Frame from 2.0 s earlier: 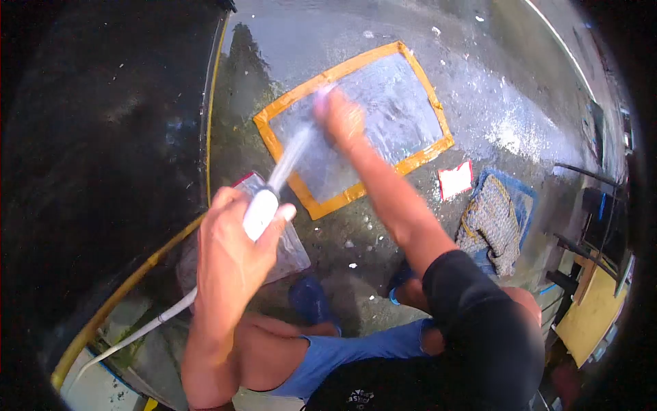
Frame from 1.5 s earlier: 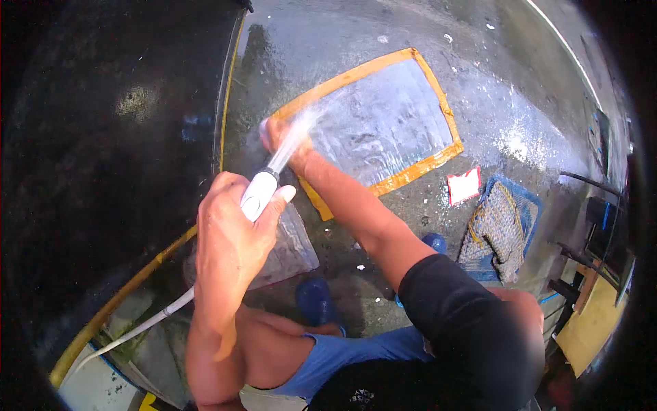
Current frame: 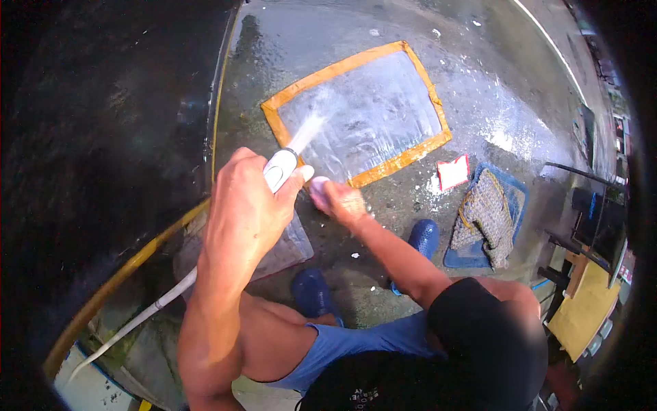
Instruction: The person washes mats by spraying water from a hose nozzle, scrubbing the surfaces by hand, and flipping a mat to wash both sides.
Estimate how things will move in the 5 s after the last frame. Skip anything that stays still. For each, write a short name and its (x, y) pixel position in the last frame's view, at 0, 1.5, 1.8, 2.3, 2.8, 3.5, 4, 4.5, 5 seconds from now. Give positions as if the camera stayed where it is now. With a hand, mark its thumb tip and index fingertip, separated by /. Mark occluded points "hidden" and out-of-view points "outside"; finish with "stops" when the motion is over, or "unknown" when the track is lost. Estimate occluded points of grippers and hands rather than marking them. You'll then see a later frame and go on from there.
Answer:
white hose spray nozzle: (279, 170) (321, 173) (319, 147) (275, 162) (267, 167) (279, 154) (314, 166) (350, 162) (334, 160)
pink scrub brush: (320, 190) (364, 114) (316, 180) (302, 143) (260, 111) (279, 127) (317, 170) (344, 163) (369, 148)
left hand: (299, 175)/(268, 178) (336, 177)/(308, 180) (336, 151)/(310, 153) (297, 162)/(273, 167) (291, 167)/(267, 174) (302, 155)/(274, 163) (332, 170)/(307, 173) (368, 169)/(343, 168) (365, 165)/(341, 159)
right hand: (317, 191)/(326, 182) (359, 122)/(370, 119) (314, 184)/(321, 176) (299, 138)/(306, 130) (258, 119)/(267, 108) (280, 132)/(288, 133) (310, 175)/(319, 169) (347, 165)/(353, 166) (373, 153)/(377, 149)

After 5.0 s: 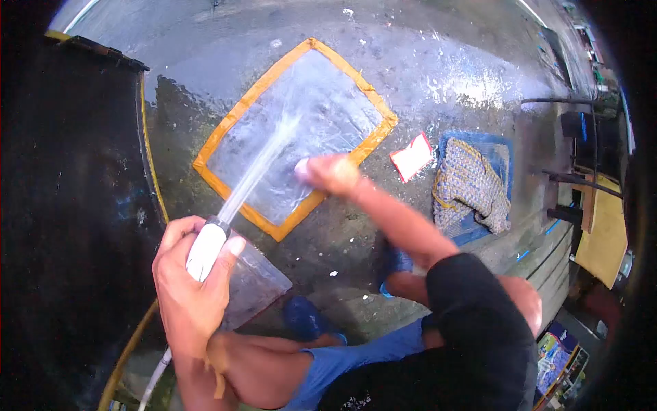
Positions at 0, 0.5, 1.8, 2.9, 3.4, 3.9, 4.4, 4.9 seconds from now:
white hose spray nozzle: (206, 251) (213, 257) (187, 255) (188, 258) (188, 259) (190, 255) (181, 259) (195, 260)
pink scrub brush: (305, 170) (324, 49) (289, 92) (235, 189) (216, 158) (187, 165) (229, 127) (238, 139)
left hand: (237, 243)/(218, 242) (245, 251)/(221, 247) (213, 246)/(192, 246) (211, 252)/(192, 251) (210, 251)/(191, 248) (208, 247)/(189, 246) (198, 255)/(184, 251) (213, 257)/(199, 255)
right hand: (310, 174)/(315, 167) (321, 51)/(333, 52) (302, 97)/(317, 96) (261, 177)/(273, 167) (246, 153)/(258, 147) (208, 159)/(219, 147) (253, 119)/(267, 110) (265, 134)/(276, 127)

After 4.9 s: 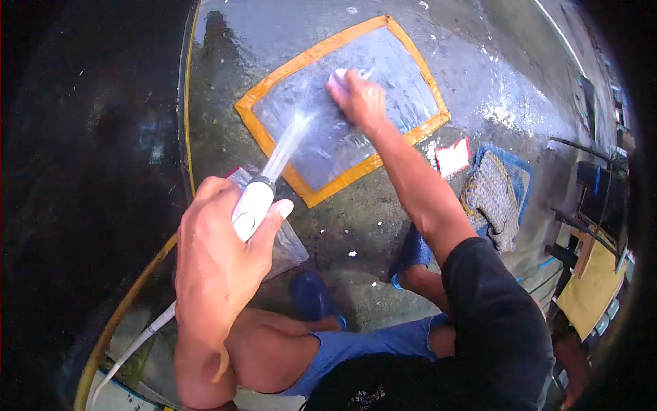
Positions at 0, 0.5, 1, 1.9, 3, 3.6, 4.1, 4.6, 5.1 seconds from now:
white hose spray nozzle: (253, 209) (265, 212) (239, 219) (274, 199) (266, 196) (227, 214) (216, 227) (175, 251) (185, 268)
pink scrub brush: (338, 82) (311, 99) (281, 106) (292, 211) (362, 191) (364, 211) stops
blue mat with orange border: (344, 108) (344, 108) (344, 108) (344, 108) (344, 108) (344, 108) (345, 104) (398, 61) (356, 101)
left hand: (281, 209)/(257, 204) (292, 216)/(262, 218) (273, 221)/(244, 218) (300, 200)/(270, 198) (296, 201)/(257, 204) (246, 225)/(217, 223) (233, 240)/(207, 236) (210, 250)/(178, 258) (222, 265)/(190, 272)
right hand: (326, 94)/(339, 90) (307, 106)/(318, 100) (282, 116)/(289, 111) (289, 214)/(295, 203) (363, 192)/(370, 192) (290, 176)/(294, 147) (296, 145)/(298, 142) outside (443, 90)/(450, 86)

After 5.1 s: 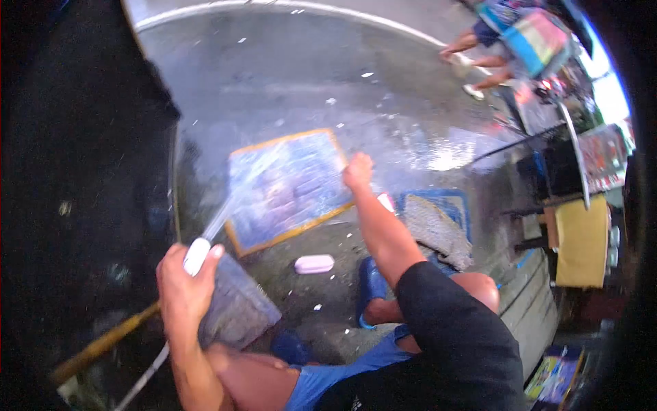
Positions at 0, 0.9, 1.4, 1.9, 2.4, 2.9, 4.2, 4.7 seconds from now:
white hose spray nozzle: (196, 257) (212, 246) (211, 244) (212, 242) (226, 236) (224, 241) (207, 240) (214, 236)
pink scrub brush: (314, 264) (314, 264) (314, 264) (314, 264) (308, 260) (257, 244) (209, 214) (210, 220)
blue mat with orange border: (291, 189) (286, 187) (290, 202) (283, 200) stops
left hand: (216, 251)/(197, 263) (230, 242)/(214, 251) (226, 242)/(210, 253) (230, 237)/(214, 250) (242, 236)/(223, 245) (242, 241)/(224, 247) (223, 237)/(210, 241) (228, 235)/(214, 238)
right hand: (350, 163)/(354, 158) (224, 220)/(228, 200) (243, 245)/(240, 232) (229, 187)/(228, 165) (307, 269)/(314, 252) (251, 250)/(255, 243) (215, 206)/(220, 199) (212, 211)/(216, 203)

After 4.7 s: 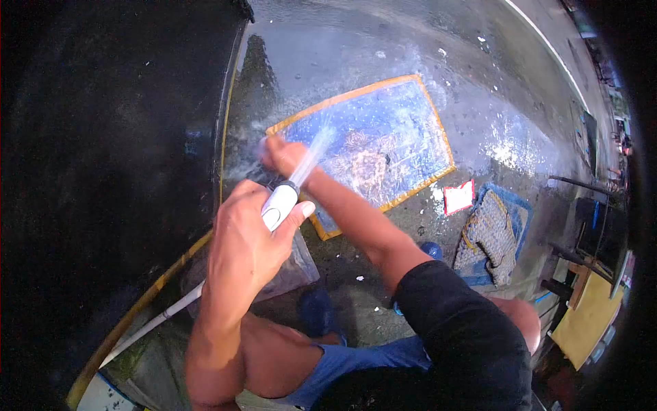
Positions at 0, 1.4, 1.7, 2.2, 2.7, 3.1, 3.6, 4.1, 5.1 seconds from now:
white hose spray nozzle: (279, 206) (292, 210) (276, 212) (321, 227) (330, 231) (321, 225) (282, 226) (269, 225) (270, 223)
pink scrub brush: (267, 152) (314, 161) (351, 152) (349, 220) (353, 220) (368, 199) (320, 231) (307, 226) (296, 206)
left hand: (303, 209)/(278, 206) (318, 215)/(290, 210) (304, 218)/(277, 212) (341, 238)/(316, 225) (354, 239)/(328, 225) (344, 235)/(321, 223) (308, 234)/(280, 226) (295, 232)/(265, 223) (292, 229)/(264, 223)
right hand: (272, 141)/(279, 131) (309, 153)/(317, 152) (339, 143)/(349, 142) (331, 203)/(339, 199) (336, 211)/(343, 208) (351, 189)/(361, 188) (318, 215)/(325, 208) (308, 219)/(316, 207) (305, 195)/(311, 185)

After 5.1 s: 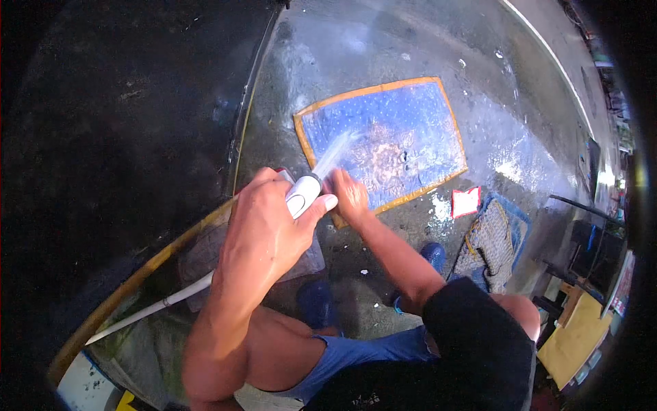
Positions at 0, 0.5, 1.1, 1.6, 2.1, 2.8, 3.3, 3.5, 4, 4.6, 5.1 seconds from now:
white hose spray nozzle: (303, 195) (301, 183) (299, 190) (322, 202) (350, 220) (367, 188) (388, 200) (381, 207) (387, 202) (372, 208) (364, 208)
pink scrub brush: (331, 182) (324, 165) (341, 203) (363, 215) (378, 181) (361, 170) (394, 175) (471, 158) (460, 156) (363, 198) (361, 199)
left hand: (326, 204)/(295, 196) (325, 188)/(290, 192) (320, 196)/(289, 197) (342, 214)/(310, 204) (367, 232)/(337, 223) (392, 199)/(366, 187) (408, 212)/(390, 200) (407, 219)/(386, 202) (411, 215)/(391, 199) (389, 220)/(372, 207) (384, 220)/(363, 207)
right hand: (321, 182)/(328, 172) (318, 171)/(327, 163) (332, 203)/(341, 197) (356, 218)/(365, 213) (368, 185)/(379, 184) (356, 169)/(366, 169) (393, 174)/(405, 172) (465, 153)/(469, 162) (455, 152)/(461, 161) (364, 190)/(371, 190) (361, 194)/(368, 197)

